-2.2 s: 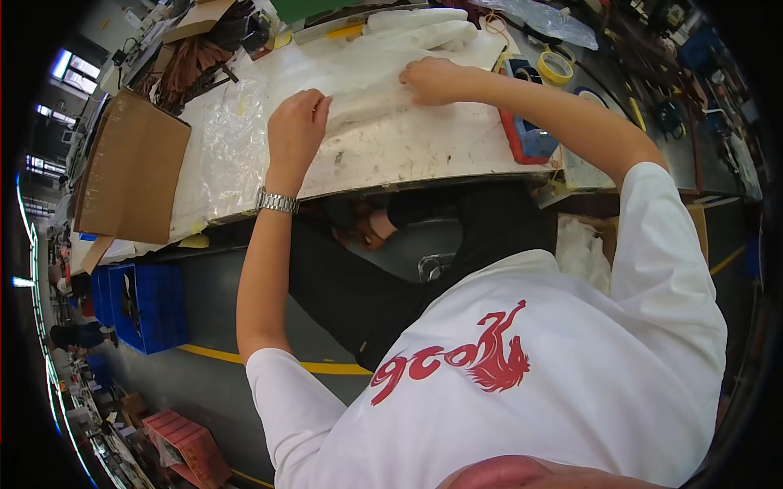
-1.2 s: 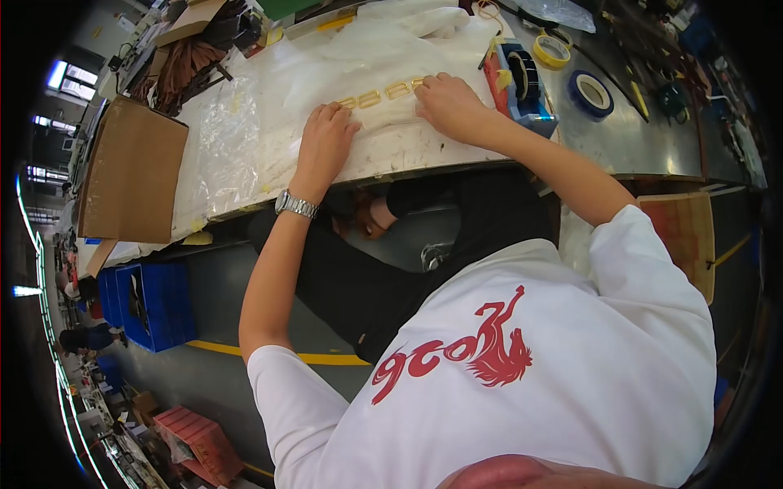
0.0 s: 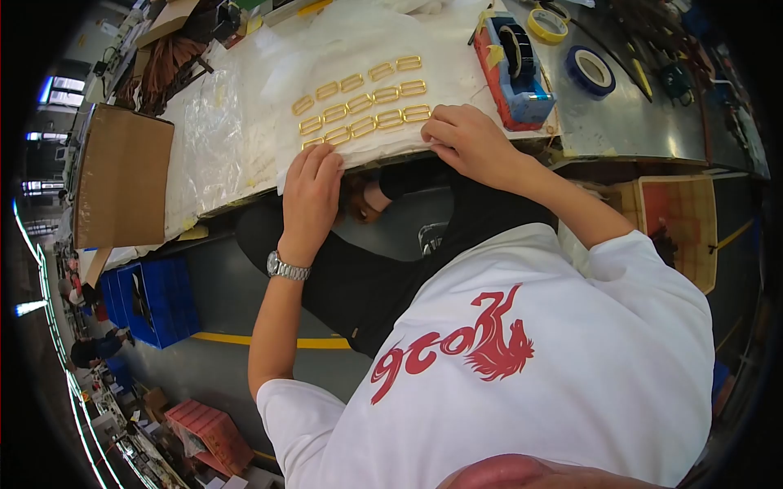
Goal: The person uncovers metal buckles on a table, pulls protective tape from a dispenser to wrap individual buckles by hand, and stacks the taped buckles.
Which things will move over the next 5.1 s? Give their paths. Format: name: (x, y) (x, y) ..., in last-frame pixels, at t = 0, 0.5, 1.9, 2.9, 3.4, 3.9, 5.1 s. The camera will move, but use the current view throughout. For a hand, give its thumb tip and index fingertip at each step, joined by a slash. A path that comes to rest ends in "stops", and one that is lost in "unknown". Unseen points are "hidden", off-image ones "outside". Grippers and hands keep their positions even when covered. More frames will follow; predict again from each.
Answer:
white tissue wrapping sheet: (361, 98) (362, 98) (370, 107) (368, 104) (374, 101) (398, 100) (391, 91)
left hand: (338, 169)/(338, 159) (335, 170)/(335, 149) (338, 186)/(345, 175) (329, 179)/(335, 168) (314, 184)/(321, 172) (375, 154)/(372, 151) (427, 127)/(426, 124)
right hand: (436, 147)/(434, 137) (440, 144)/(432, 120) (423, 172)/(429, 148) (449, 152)/(447, 145) (449, 156)/(443, 150) (520, 208)/(509, 196) (538, 80)/(539, 82)

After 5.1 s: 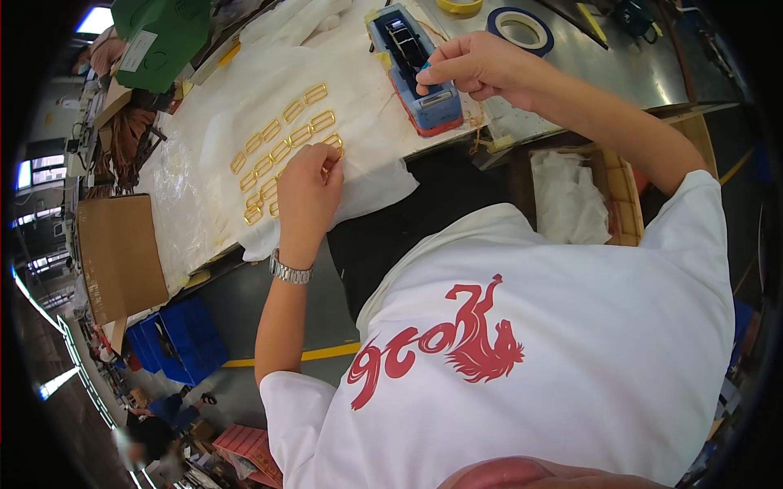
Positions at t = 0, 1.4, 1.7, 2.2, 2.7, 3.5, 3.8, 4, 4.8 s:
gold metal slider buckle: (335, 154) (440, 151) (441, 150) (438, 150) (432, 155) (429, 145) (431, 139) (429, 137) (441, 154)
blue protective tape strip: (425, 73) (441, 118) (441, 118) (439, 115) (434, 113) (437, 110) (433, 100) (432, 103) (441, 118)
left hand: (335, 164)/(333, 162) (443, 141)/(441, 149) (443, 144)/(439, 150) (437, 139)/(441, 137) (432, 136)/(441, 140) (424, 119)/(440, 134) (425, 113)/(440, 127) (425, 113)/(440, 130) (448, 169)/(449, 160)
right hand: (422, 83)/(429, 83) (454, 164)/(442, 160) (456, 164)/(451, 169) (459, 161)/(446, 166) (464, 156)/(440, 158) (450, 163)/(444, 130) (448, 158)/(442, 133) (443, 151)/(441, 119) (452, 163)/(452, 156)

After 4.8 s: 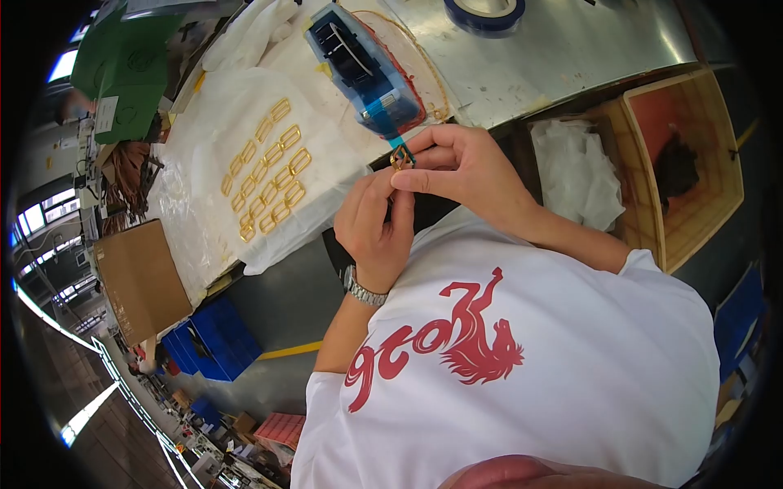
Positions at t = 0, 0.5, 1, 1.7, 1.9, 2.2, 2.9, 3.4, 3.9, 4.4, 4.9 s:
gold metal slider buckle: (401, 159) (389, 140) (392, 139) (402, 152) (405, 153) (400, 145) (396, 142) (397, 135) (416, 192) (409, 191) (391, 200)
blue protective tape strip: (385, 127) (375, 114) (377, 110) (387, 116) (389, 121) (383, 112) (382, 113) (381, 112) hidden hidden hidden
left hand: (405, 179)/(399, 172) (387, 139)/(392, 142) (377, 134)/(383, 149) (385, 142)/(393, 156) (389, 142)/(396, 157) (381, 131)/(383, 150) (394, 168)/(387, 154) (395, 162)/(392, 127) (413, 209)/(406, 173) (402, 208)/(392, 177) (400, 204)/(400, 198)
right hand: (398, 179)/(405, 165) (409, 169)/(401, 158) (398, 158)/(394, 144) (405, 174)/(408, 162) (412, 172)/(412, 161) (408, 167)/(398, 135) (396, 157)/(402, 135) (396, 149)/(392, 136) (424, 174)/(409, 170) (412, 179)/(408, 175) (402, 193)/(399, 185)

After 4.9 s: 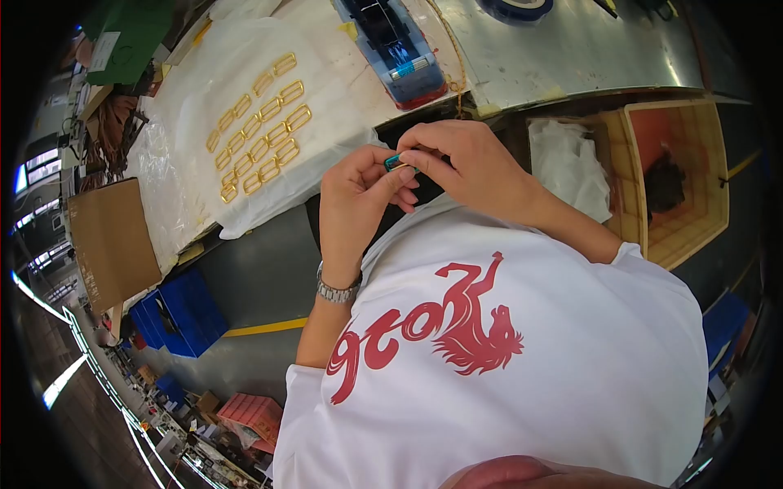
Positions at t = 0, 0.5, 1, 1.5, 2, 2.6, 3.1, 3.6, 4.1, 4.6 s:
gold metal slider buckle: (398, 164) (399, 157) (327, 91) stops
gold metal slider buckle: (297, 119) (297, 119) (297, 119) (297, 119) (301, 113) (292, 100) (389, 110) (421, 117) stops
blue protective tape strip: hidden hidden hidden hidden (409, 52) (390, 44) (415, 90) stops
left hand: (407, 169)/(407, 164) (393, 174)/(388, 143) (327, 103)/(315, 80) (282, 125)/(275, 119) (299, 124)/(293, 121) (282, 105)/(282, 108) (368, 103)/(377, 110) (415, 109)/(416, 118) (418, 115)/(417, 124) (418, 117)/(428, 108)
right hand: (414, 156)/(410, 148) (403, 152)/(394, 149) (365, 157)/(370, 172) (412, 173)/(411, 188) (415, 43)/(421, 57) (390, 47)/(397, 54) (438, 115)/(428, 119) (451, 122)/(428, 127) (430, 135)/(422, 121) (435, 141)/(424, 128)

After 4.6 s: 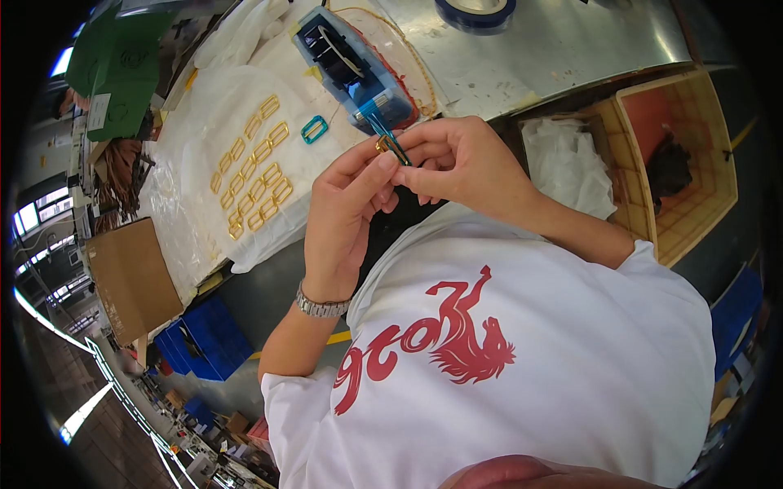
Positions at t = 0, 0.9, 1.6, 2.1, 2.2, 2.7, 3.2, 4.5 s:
gold metal slider buckle: (393, 150) (400, 169) (396, 153) (391, 142) (390, 141) (393, 154) (397, 151) (384, 138)
left hand: (384, 155)/(396, 141) (385, 160)/(403, 160) (374, 139)/(402, 147) (392, 166)/(398, 163) (390, 182)/(381, 166) (389, 180)/(384, 171) (391, 151)/(399, 158) (363, 129)/(364, 144)
right hand: (401, 177)/(393, 162) (436, 186)/(429, 165) (402, 182)/(385, 127) (387, 164)/(390, 138) (385, 161)/(386, 142) (383, 172)/(388, 163) (412, 182)/(409, 174) (379, 162)/(382, 138)

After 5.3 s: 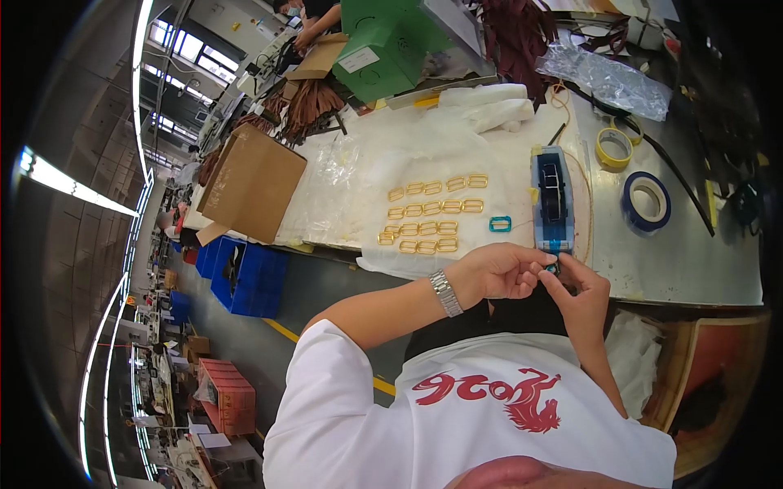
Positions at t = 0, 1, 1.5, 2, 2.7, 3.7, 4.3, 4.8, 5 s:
gold metal slider buckle: (551, 267) (551, 265) (552, 305) (506, 326) (459, 329) (464, 331) (457, 321) (466, 327) (474, 303)
left hand: (549, 257)/(541, 261) (550, 289)/(552, 265) (540, 320)/(549, 293) (496, 339)/(505, 315) (454, 338)/(454, 320) (461, 337)/(460, 321) (453, 331)/(452, 311) (462, 334)/(467, 317) (469, 315)/(471, 295)
right hand: (545, 274)/(554, 258) (554, 269)/(552, 260) (556, 305)/(553, 292) (516, 317)/(512, 315) (461, 320)/(464, 322) (471, 324)/(472, 330) (461, 311)/(465, 324) (469, 322)/(471, 331) (485, 307)/(481, 323)

